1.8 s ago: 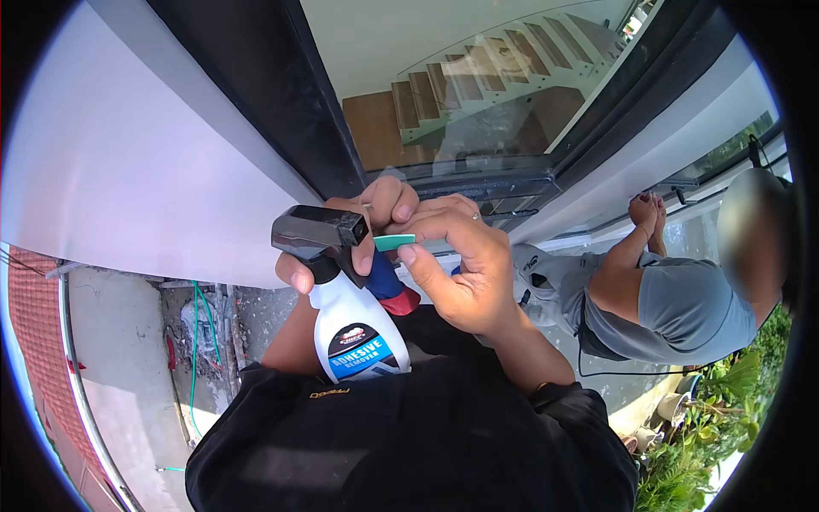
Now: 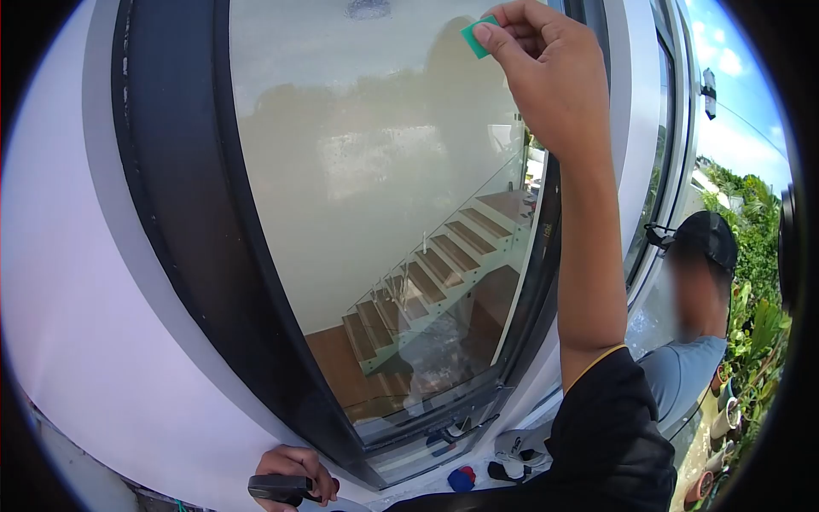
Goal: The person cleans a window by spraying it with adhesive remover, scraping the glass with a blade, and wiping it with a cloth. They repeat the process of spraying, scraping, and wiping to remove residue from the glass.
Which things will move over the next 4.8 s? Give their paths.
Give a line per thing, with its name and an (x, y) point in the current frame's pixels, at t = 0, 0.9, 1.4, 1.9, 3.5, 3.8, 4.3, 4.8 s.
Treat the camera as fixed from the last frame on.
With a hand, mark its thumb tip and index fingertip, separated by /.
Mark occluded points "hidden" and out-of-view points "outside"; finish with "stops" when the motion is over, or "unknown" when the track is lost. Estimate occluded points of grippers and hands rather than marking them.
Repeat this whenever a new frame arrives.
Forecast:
white adhesive remover spray bottle: hidden hidden hidden (310, 508) outside outside outside outside
green plastic scraper: (480, 37) (438, 48) (430, 41) hidden hidden hidden hidden (399, 151)
right hand: (492, 27)/(500, 30) (477, 12)/(489, 16) (450, 27)/(472, 34) outside outside outside outside (418, 223)/(424, 203)

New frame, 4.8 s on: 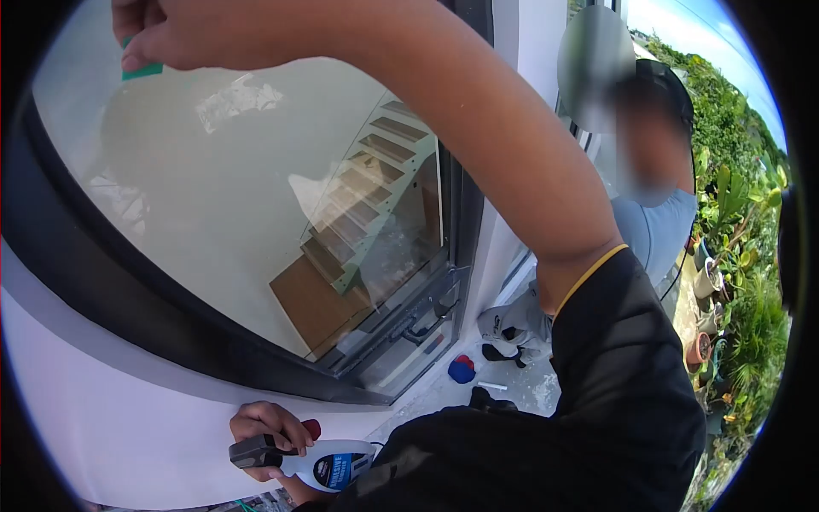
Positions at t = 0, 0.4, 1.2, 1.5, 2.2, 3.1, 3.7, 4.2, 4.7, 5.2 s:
white adhesive remover spray bottle: (315, 465) (330, 446) (343, 433) (369, 434) (312, 463) (303, 457) (302, 456) (307, 465) stops
green plastic scraper: (141, 64) (449, 376) (432, 425) (401, 397) (401, 155) outside outside outside outside hidden
blue and red cloth: (305, 431) (313, 419) (328, 410) (337, 422) hidden hidden hidden hidden hidden hidden
left hand: (284, 471)/(284, 444) (288, 461)/(285, 436) (315, 453)/(309, 426) (357, 450)/(360, 428) (288, 465)/(299, 440) (290, 468)/(289, 427) (290, 465)/(293, 437) (289, 476)/(294, 446) (289, 474)/(296, 443) (288, 474)/(290, 435)
right hand: (188, 122)/(201, 96) (446, 380)/(447, 379) (453, 432)/(439, 426) (405, 407)/(403, 395) (397, 160)/(395, 148) outside outside outside outside unknown

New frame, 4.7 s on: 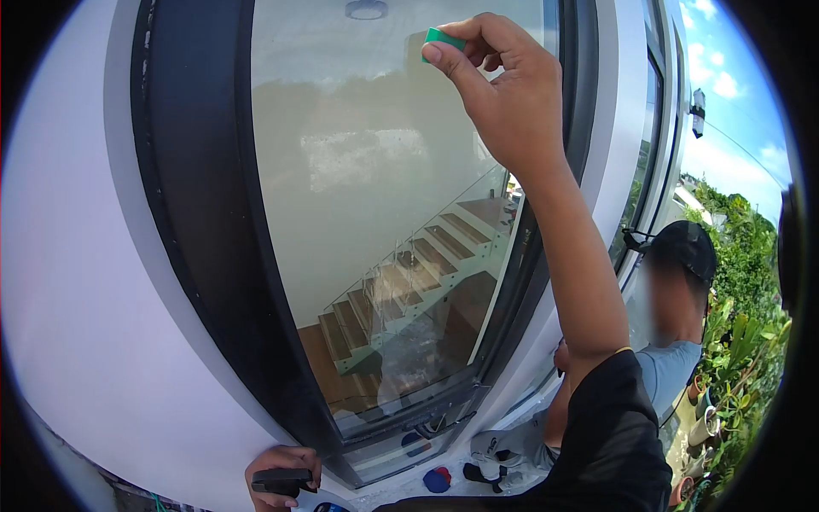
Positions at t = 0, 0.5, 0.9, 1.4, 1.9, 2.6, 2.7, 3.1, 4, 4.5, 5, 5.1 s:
white adhesive remover spray bottle: (311, 499) (310, 497) (313, 495) (335, 511) (374, 500) (377, 493) (371, 494) (342, 498) (327, 495) (332, 493) (355, 497) (365, 495)
green plastic scraper: (442, 42) (438, 5) (389, 9) (354, 375) (389, 456) (380, 460) (438, 415) (466, 409) (462, 412) (457, 416) (467, 411) (460, 414)
blue and red cloth: hidden hidden hidden hidden (362, 468) (356, 471) (349, 475) (332, 480) (313, 476) (319, 473) (350, 480) (357, 478)
left hand: (291, 501)/(303, 478) (291, 501)/(308, 469) (294, 499)/(314, 478) (319, 502)/(342, 479) (373, 503)/(396, 477) (367, 499)/(377, 480) (362, 503)/(370, 483) (317, 505)/(317, 487) (284, 501)/(288, 481) (295, 500)/(292, 478) (328, 504)/(327, 487) (339, 504)/(340, 487)
right hand: (440, 47)/(463, 41) (439, 4)/(470, 17) (395, 5)/(430, 7) (360, 377)/(372, 369) (394, 461)/(395, 450) (392, 457)/(390, 449) (441, 418)/(441, 411) (460, 411)/(466, 410) (455, 414)/(463, 415) (461, 412)/(470, 413) stops

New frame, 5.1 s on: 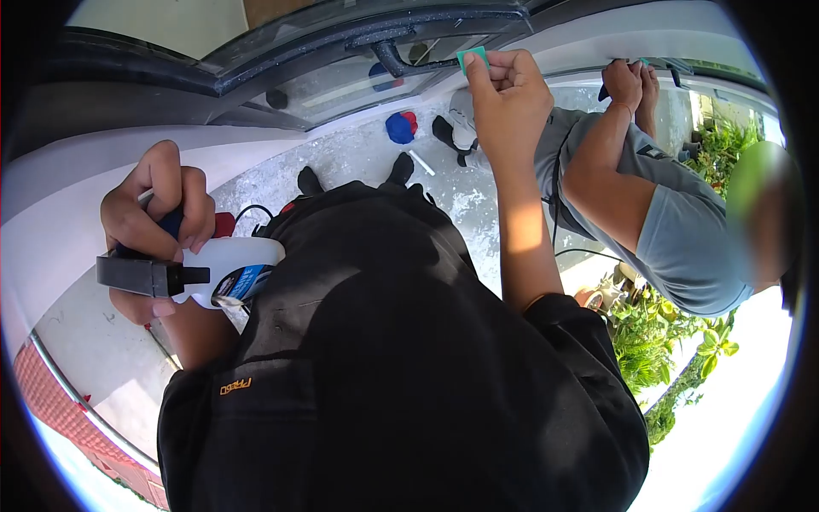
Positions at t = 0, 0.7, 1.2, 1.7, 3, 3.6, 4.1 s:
white adhesive remover spray bottle: (218, 273) (261, 278) (263, 275) (263, 271) (161, 287) (151, 266) (154, 251)
green plastic scraper: (472, 59) (302, 129) (269, 175) (227, 138) (27, 304) hidden hidden
small metal blade: hidden (265, 163) (257, 163) (250, 163) (481, 63) (465, 60) (486, 63)
blue and red cloth: (198, 225) (228, 207) (211, 203) (183, 189) (125, 252) (110, 239) (115, 229)
left hand: (164, 326)/(159, 274) (253, 300)/(278, 231) (248, 286)/(260, 223) (220, 283)/(231, 214) (80, 346)/(62, 317) (57, 390)/(43, 325) (73, 350)/(51, 320)
right hand: (486, 54)/(498, 64) (316, 136)/(324, 115) (293, 177)/(287, 158) (252, 179)/(252, 165) (483, 67)/(485, 65) (469, 58)/(475, 60) (487, 55)/(484, 55)

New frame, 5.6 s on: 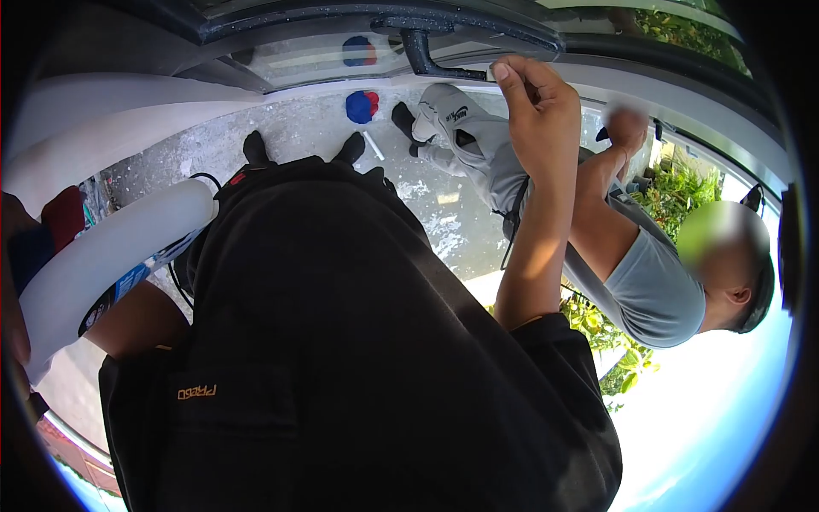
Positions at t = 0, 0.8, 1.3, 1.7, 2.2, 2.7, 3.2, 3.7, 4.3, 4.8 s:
white adhesive remover spray bottle: (106, 265) (112, 264) (108, 274) (105, 276) (107, 279) (101, 291) (100, 284) (118, 313) (502, 239) (473, 287)
small metal blade: (493, 70) (494, 66) (440, 28) (437, 27) (416, 27) (440, 45) hidden hidden (430, 165) (477, 198)
blue and red cloth: (47, 234) (47, 231) (47, 239) (47, 242) (50, 246) (51, 249) (58, 236) (59, 246) (304, 249) (580, 252)
right hand: (499, 70)/(501, 68) (505, 66)/(506, 66) (460, 23)/(468, 35) (451, 25)/(459, 31) (439, 25)/(450, 34) (463, 39)/(466, 45) (667, 443)/(653, 449) (627, 402)/(626, 398) (443, 170)/(427, 174) (476, 224)/(438, 209)

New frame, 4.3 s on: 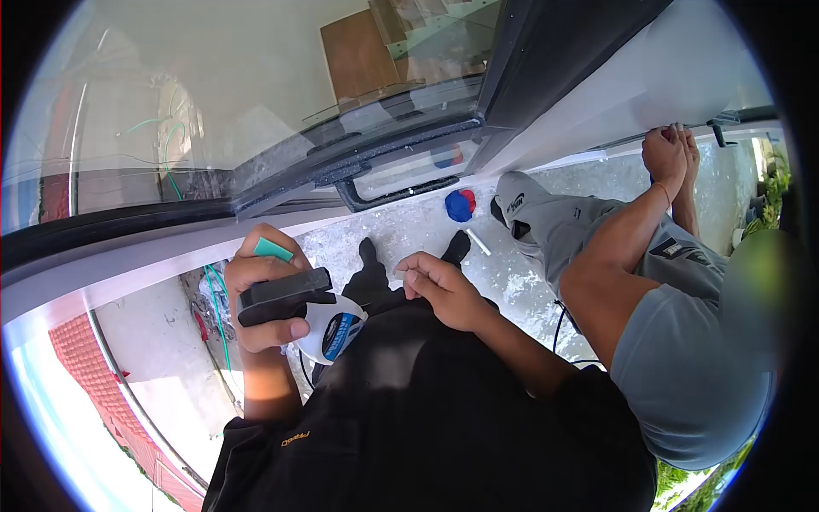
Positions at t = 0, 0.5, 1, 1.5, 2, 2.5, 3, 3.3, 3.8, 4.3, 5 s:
white adhesive remover spray bottle: (324, 325) (297, 349) (267, 368) (266, 379) hidden hidden (85, 445) (89, 400) (90, 397) (94, 389) (95, 388)
green plastic scraper: (273, 251) (157, 284) (176, 285) (193, 274) hidden hidden hidden (41, 358) (46, 354) (48, 344) (52, 345)
small metal blade: (399, 271) (387, 298) (342, 339) hidden hidden hidden hidden (384, 221) hidden hidden hidden
blue and red cloth: (205, 309) (265, 324) (218, 337) (215, 327) hidden hidden (46, 408) (59, 366) (62, 364) (66, 353) (66, 348)
left hand: (302, 335)/(308, 280) (194, 371)/(189, 278) (169, 359)/(209, 306) (192, 345)/(229, 294) unknown
right hand: (409, 274)/(401, 278) (359, 318)/(370, 307) (313, 375)/(332, 350) (438, 241)/(433, 275) (482, 269)/(480, 291) (437, 210)/(441, 227) (484, 235)/(480, 243) (383, 231)/(355, 192) unknown

